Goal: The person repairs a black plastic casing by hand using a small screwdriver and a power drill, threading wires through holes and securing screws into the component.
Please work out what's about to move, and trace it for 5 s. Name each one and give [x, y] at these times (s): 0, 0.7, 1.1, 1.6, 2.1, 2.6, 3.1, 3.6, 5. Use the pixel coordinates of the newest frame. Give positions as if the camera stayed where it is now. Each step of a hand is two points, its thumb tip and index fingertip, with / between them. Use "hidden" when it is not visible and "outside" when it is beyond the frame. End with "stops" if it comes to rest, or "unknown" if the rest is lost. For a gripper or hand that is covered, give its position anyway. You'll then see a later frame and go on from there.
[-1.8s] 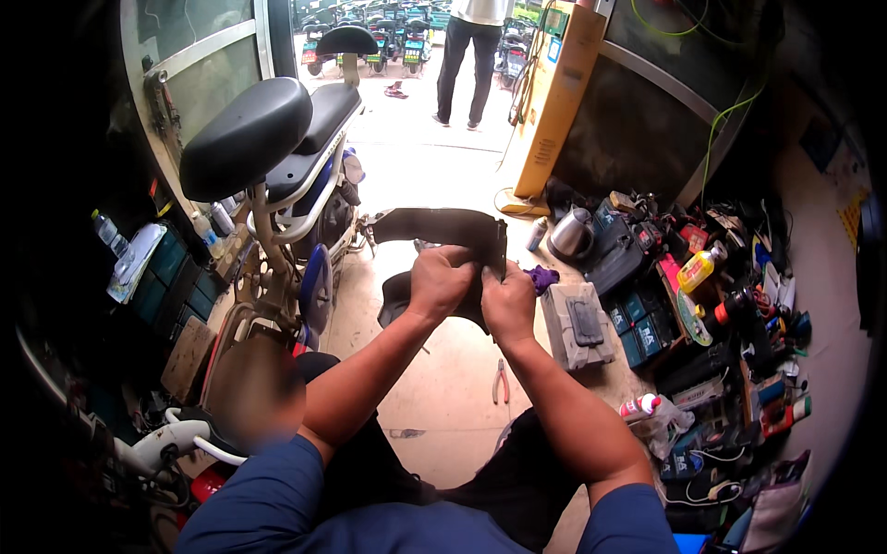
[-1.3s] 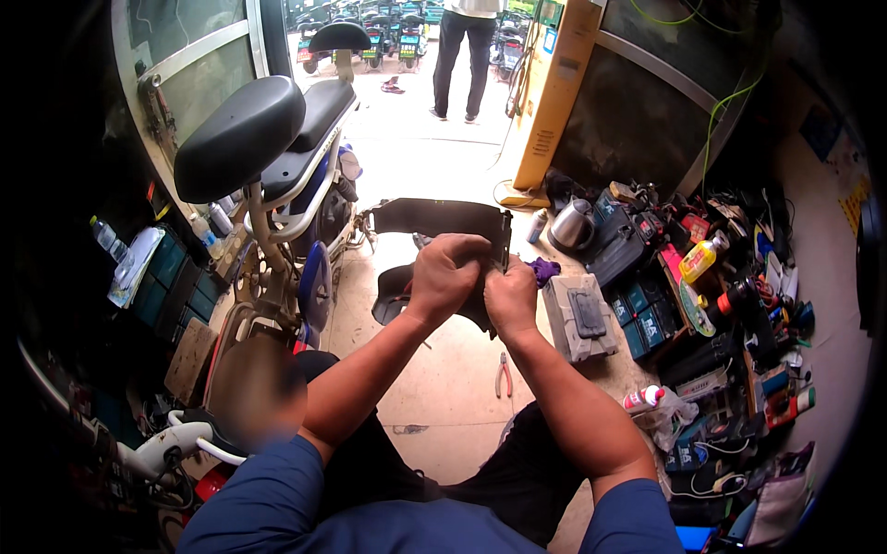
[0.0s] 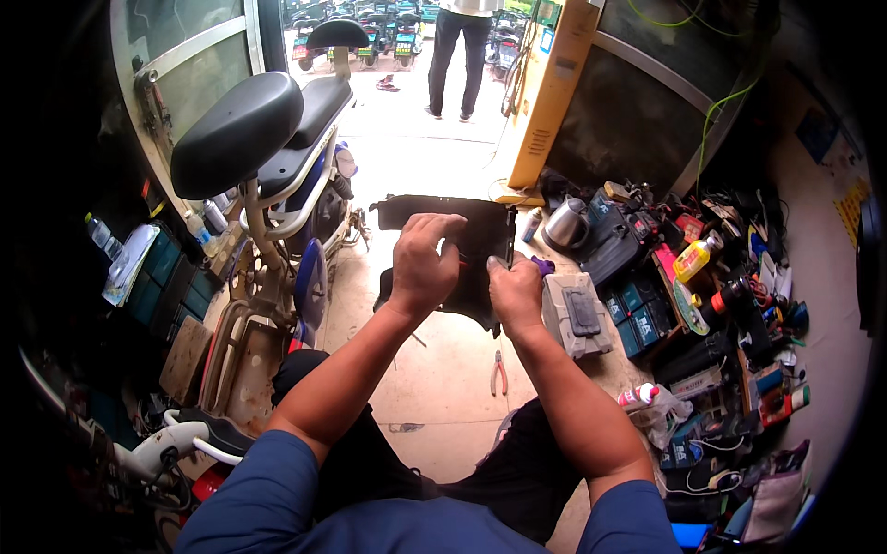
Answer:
black plastic casing: [471, 252] [397, 258] [408, 270] [380, 269] [369, 262] [354, 262] [349, 263] [330, 265] [339, 249]
red and black cordless drill: hidden hidden hidden [420, 239] [420, 239] [444, 234] [495, 164] [437, 274] [441, 271]
left hand: [450, 239]/[458, 220] [425, 254]/[438, 260] [390, 264]/[409, 265] [370, 273]/[381, 265] [369, 265]/[368, 264] [352, 274]/[357, 277] [354, 269]/[358, 263] [347, 277]/[347, 269] [357, 272]/[359, 261]
right hand: [493, 259]/[492, 257] [435, 296]/[435, 262] [523, 302]/[538, 268] [503, 358]/[512, 348] [430, 275]/[442, 256] [434, 250]/[438, 246] [494, 192]/[490, 176] [448, 311]/[444, 283] [447, 308]/[442, 287]

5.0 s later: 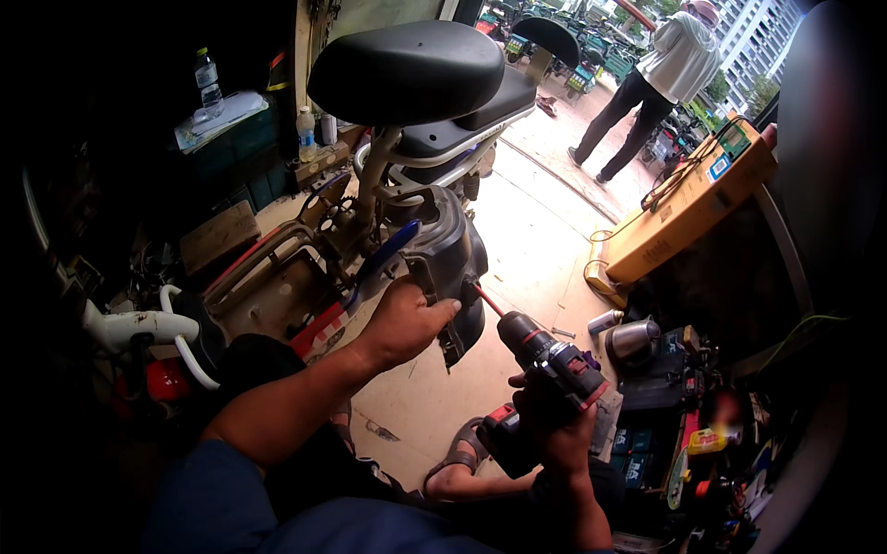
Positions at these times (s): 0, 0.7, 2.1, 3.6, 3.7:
left hand: [456, 302]/[464, 290] [453, 311]/[457, 293] [444, 319]/[449, 301] [445, 319]/[444, 309] [445, 319]/[444, 309]
right hand: [521, 395]/[529, 372] [525, 399]/[534, 377] [514, 407]/[519, 383] stops

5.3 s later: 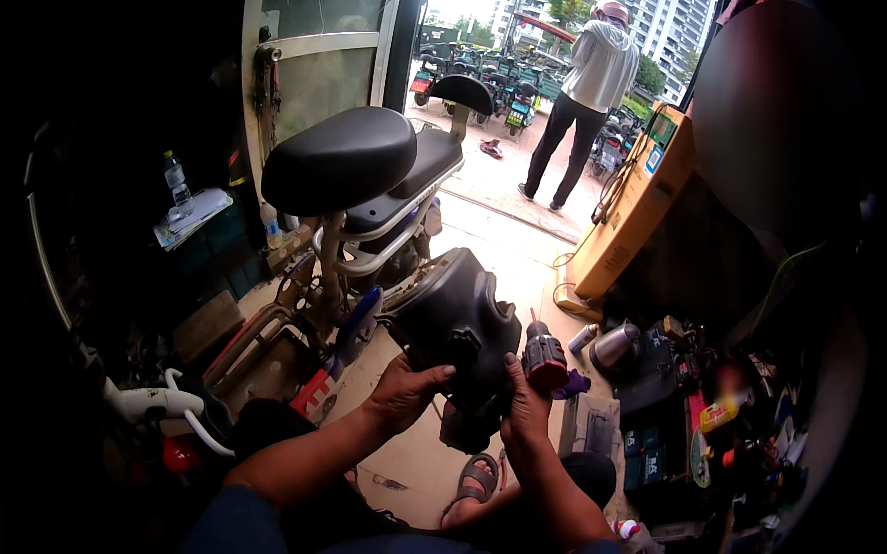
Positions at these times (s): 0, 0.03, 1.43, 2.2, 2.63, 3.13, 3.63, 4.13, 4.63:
black plastic casing: [460, 335] [461, 335] [435, 329] [416, 303] [416, 301] [418, 300] stops
red and black cordless drill: [542, 363] [544, 361] [527, 379] [495, 401] stops
left hand: [453, 367]/[457, 342] [452, 367]/[457, 342] [430, 341]/[435, 338] [418, 332]/[409, 308] [419, 333]/[412, 311] [418, 334]/[413, 312] [420, 341]/[417, 321] stops
right hand: [508, 360]/[518, 353] [508, 360]/[519, 352] [496, 406]/[506, 380] [469, 431]/[478, 405] [471, 428]/[477, 401] [476, 429]/[480, 404] [474, 434]/[479, 413] stops

